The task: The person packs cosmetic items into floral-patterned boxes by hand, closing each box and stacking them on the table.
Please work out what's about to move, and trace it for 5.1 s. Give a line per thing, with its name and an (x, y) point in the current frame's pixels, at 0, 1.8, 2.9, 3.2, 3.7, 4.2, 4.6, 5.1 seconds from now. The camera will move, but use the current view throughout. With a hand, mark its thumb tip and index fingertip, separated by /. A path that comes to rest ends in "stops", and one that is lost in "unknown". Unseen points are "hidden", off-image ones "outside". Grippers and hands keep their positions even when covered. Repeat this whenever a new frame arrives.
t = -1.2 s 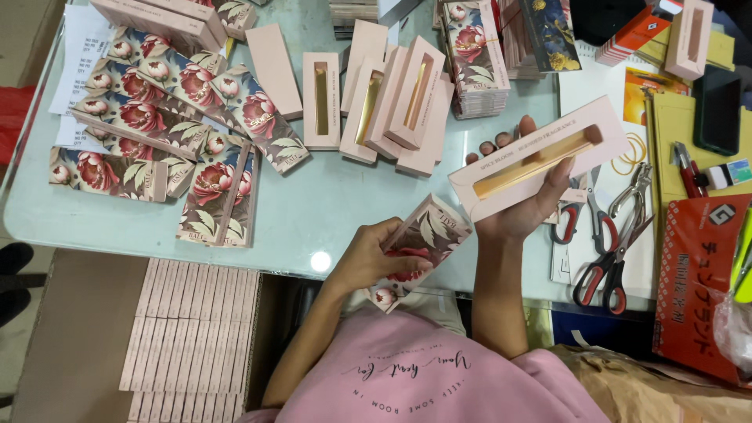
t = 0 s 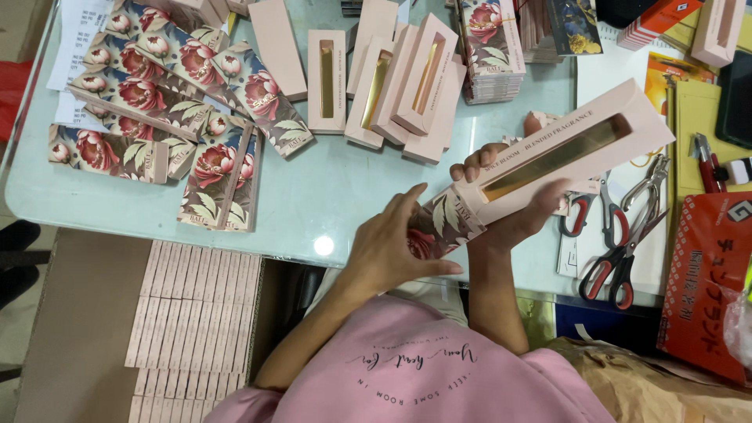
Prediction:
floral box sleeve: (444, 223) (441, 234) (218, 156) (205, 159) (194, 153) (189, 155) (175, 157) (175, 157)
pink window box: (558, 155) (531, 192) hidden hidden hidden hidden hidden hidden
floral box sleeve: hidden hidden (533, 159) (551, 161) (549, 155) (547, 162) (427, 247) (381, 229)
floral box: (108, 154) (108, 154) (108, 154) (86, 161) stops
left hand: (464, 273)/(425, 186) (438, 266)/(420, 210) (246, 160)/(181, 114) (247, 162)/(185, 115) (251, 158)/(195, 114) (251, 160)/(236, 146) (358, 199)/(408, 209) (380, 246)/(420, 231)
right hand: (567, 184)/(528, 121) (592, 134)/(586, 170) (555, 168)/(579, 153) (486, 141)/(504, 117) (535, 187)/(566, 130) (552, 177)/(576, 149) (455, 230)/(442, 242) (416, 201)/(411, 168)

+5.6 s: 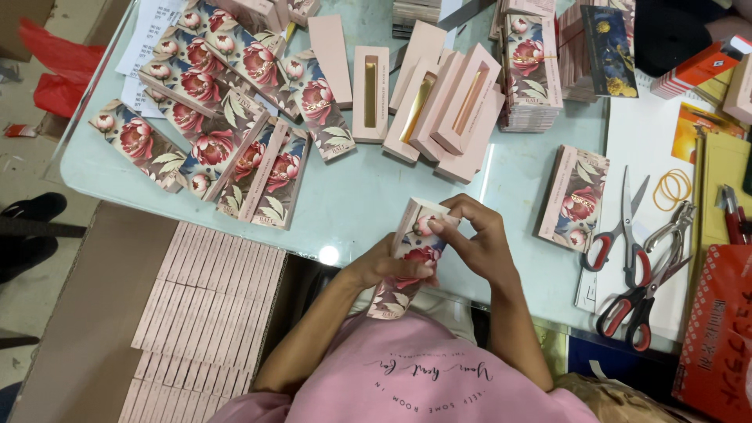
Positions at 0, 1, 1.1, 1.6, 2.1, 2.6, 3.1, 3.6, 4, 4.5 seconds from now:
floral box sleeve: (409, 258) (389, 210) (379, 215) (422, 242) (396, 212) (425, 238) (427, 264) (430, 264) (453, 244) (451, 241)
pink window box: (466, 99) (413, 164) (411, 174) (496, 194) (449, 239) (564, 171) (534, 176) (553, 188) (576, 189) (564, 178)
left hand: (434, 280)/(444, 262) (401, 212)/(406, 195) (393, 219)/(402, 198) (438, 252)/(448, 237) (411, 201)/(418, 191) (443, 243)/(447, 230) (449, 279)/(447, 257) (457, 278)/(446, 256) (466, 278)/(441, 228) (464, 272)/(436, 228)
right hand: (434, 224)/(442, 227) (436, 228)/(430, 197) (452, 230)/(455, 176) (517, 195)/(477, 168) (474, 218)/(437, 211) (514, 216)/(518, 148) (504, 212)/(501, 160) (532, 212)/(507, 169) (596, 220)/(527, 169) (564, 215)/(509, 168)

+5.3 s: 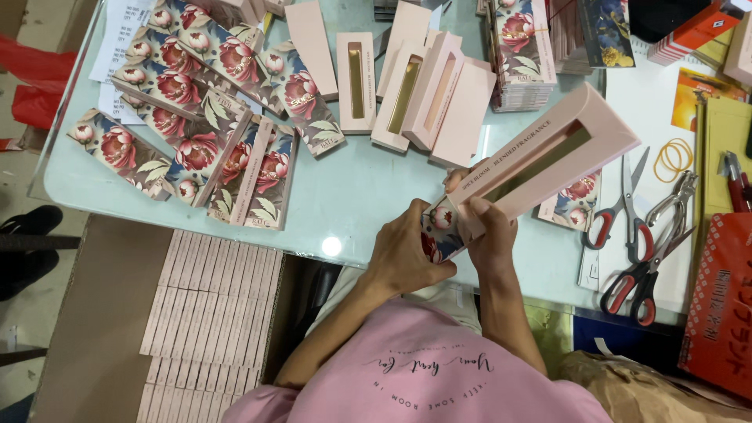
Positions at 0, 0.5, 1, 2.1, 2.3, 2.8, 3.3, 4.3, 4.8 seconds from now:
floral box sleeve: (442, 231) (460, 239) (451, 214) (430, 223) (436, 211) (112, 106) (109, 115) (131, 143) (130, 145)
pink window box: (541, 161) (569, 185) (488, 191) hidden hidden hidden hidden hidden hidden
pink window box: (434, 90) (434, 90) (434, 90) (434, 90) (434, 90) (434, 90) (434, 90) (440, 92) (470, 107)
plain pink box: (464, 115) (464, 115) (464, 115) (464, 115) (464, 115) (464, 115) (464, 115) (474, 123) (489, 127)
pink box with gold window: (402, 95) (402, 95) (402, 95) (402, 95) (402, 95) (402, 95) (402, 95) (398, 106) (406, 114)
left hand: (451, 264)/(433, 221) (459, 269)/(442, 219) (466, 240)/(441, 196) (421, 196)/(440, 201) (428, 227)/(427, 199) (126, 143)/(75, 127) (137, 143)/(92, 133) (129, 177)/(98, 172) (154, 182)/(120, 173)
right hand: (462, 195)/(458, 172) (702, 190)/(698, 106) (520, 202)/(495, 167) (448, 221)/(445, 162) (481, 206)/(472, 158) (501, 209)/(502, 191) (489, 205)/(493, 188) (418, 135)/(444, 121) (459, 159)/(484, 134)

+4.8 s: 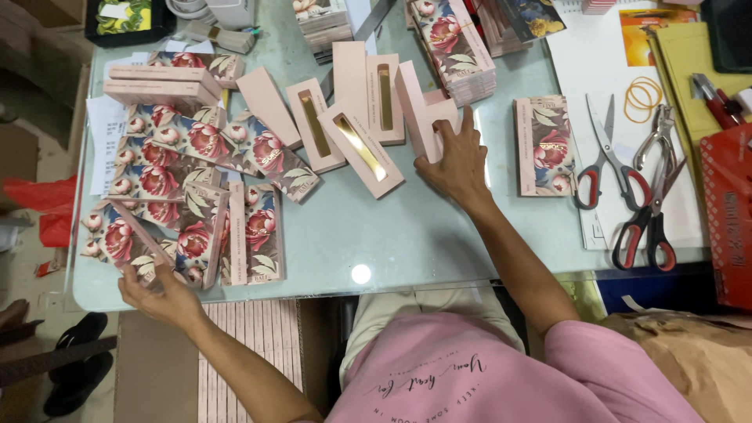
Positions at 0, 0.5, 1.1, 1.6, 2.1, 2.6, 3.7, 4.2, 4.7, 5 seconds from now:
floral box sleeve: (544, 146) (544, 146) (544, 143) (564, 138) (391, 310) (388, 278) (355, 234) (309, 254) (310, 268) (330, 266)
pink window box: (417, 112) (358, 251) (360, 205) (360, 205) (360, 205) (360, 205) (360, 205) (360, 205) (381, 187) (401, 176)
plain pink box: (442, 123) (408, 234) (414, 209) (414, 209) (414, 209) (414, 209) (414, 209) (411, 202) (370, 209) (370, 209)
left hand: (158, 265)/(127, 265) (163, 275)/(129, 271) (165, 276)/(125, 294) (145, 284)/(103, 289) (354, 246)/(414, 254) (391, 292)/(416, 268) (371, 234)/(336, 219) (301, 246)/(287, 239) (294, 250)/(288, 249) (324, 256)/(316, 256)
right hand: (420, 162)/(436, 132) (394, 273)/(383, 245) (518, 184)/(573, 154) (546, 176)/(607, 140) (444, 315)/(388, 283) (424, 273)/(389, 226) (363, 282)/(366, 274) (409, 220)/(425, 180) (405, 217)/(394, 174) (453, 203)/(391, 190)

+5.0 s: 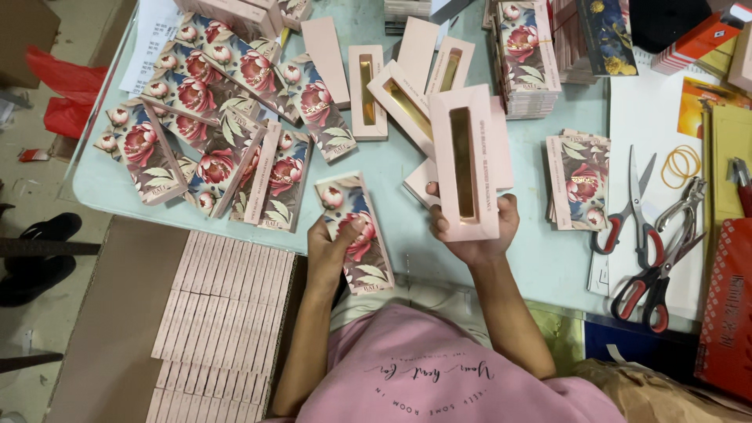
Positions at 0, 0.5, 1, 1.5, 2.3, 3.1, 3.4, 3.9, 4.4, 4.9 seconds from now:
floral box sleeve: (355, 233) (333, 234) (396, 244) (412, 260) (429, 239) (422, 238) (430, 237) (437, 236) stops
pink window box: (465, 163) (406, 224) (482, 167) (516, 130) (532, 148) (516, 155) (532, 151) (548, 149) stops
left hand: (364, 219)/(354, 217) (339, 223)/(333, 216) (407, 222)/(407, 222) (441, 263)/(428, 249) (460, 280)/(413, 203) (444, 271)/(410, 229) (449, 279)/(419, 228) (457, 271)/(428, 215) (456, 264)/(423, 214) (455, 261)/(422, 213)
right hand: (504, 205)/(447, 175) (432, 220)/(392, 225) (432, 206)/(426, 192) (482, 177)/(457, 132) (504, 189)/(462, 159) (490, 188)/(455, 166) (502, 191)/(471, 150) (513, 191)/(489, 140) (517, 197)/(493, 146) (502, 199)/(480, 152)

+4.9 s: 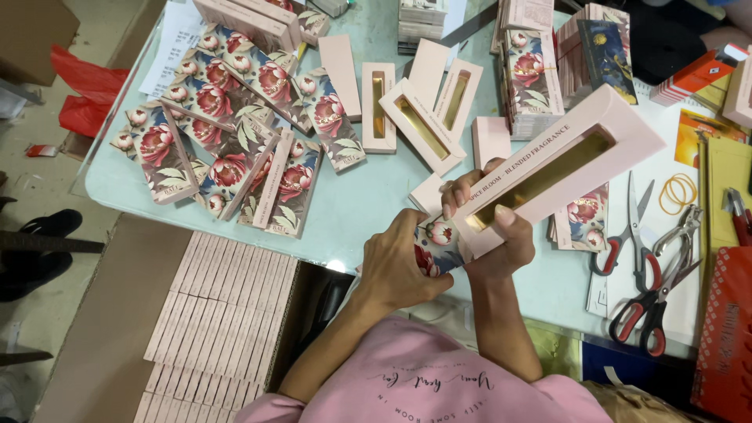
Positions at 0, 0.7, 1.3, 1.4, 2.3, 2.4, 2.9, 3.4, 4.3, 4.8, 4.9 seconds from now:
floral box sleeve: (438, 244) (453, 252) (410, 213) (409, 217) (409, 221) (408, 223) (157, 114) (172, 127) (171, 135) stops
pink window box: (550, 170) (522, 221) hidden hidden hidden hidden hidden hidden hidden hidden hidden
floral box sleeve: (583, 213) (583, 213) (583, 213) (583, 213) (583, 213) (583, 213) (583, 213) (583, 213) (562, 197) (408, 292) (412, 277)
left hand: (456, 272)/(426, 224) (466, 278)/(443, 225) (411, 220)/(407, 205) (393, 203)/(410, 201) (415, 224)/(410, 203) (415, 236)/(398, 213) (179, 129)/(121, 126) (194, 144)/(145, 136) (353, 193)/(365, 187) (412, 275)/(421, 276) (410, 287)/(445, 281)
right hand: (504, 214)/(485, 168) (611, 229)/(537, 211) (428, 210)/(401, 180) (424, 211)/(394, 185) (428, 210)/(428, 172) (444, 203)/(441, 173) (523, 224)/(535, 204) (488, 202)/(509, 178) (547, 247)/(607, 199) (440, 304)/(422, 247) (439, 272)/(439, 212)

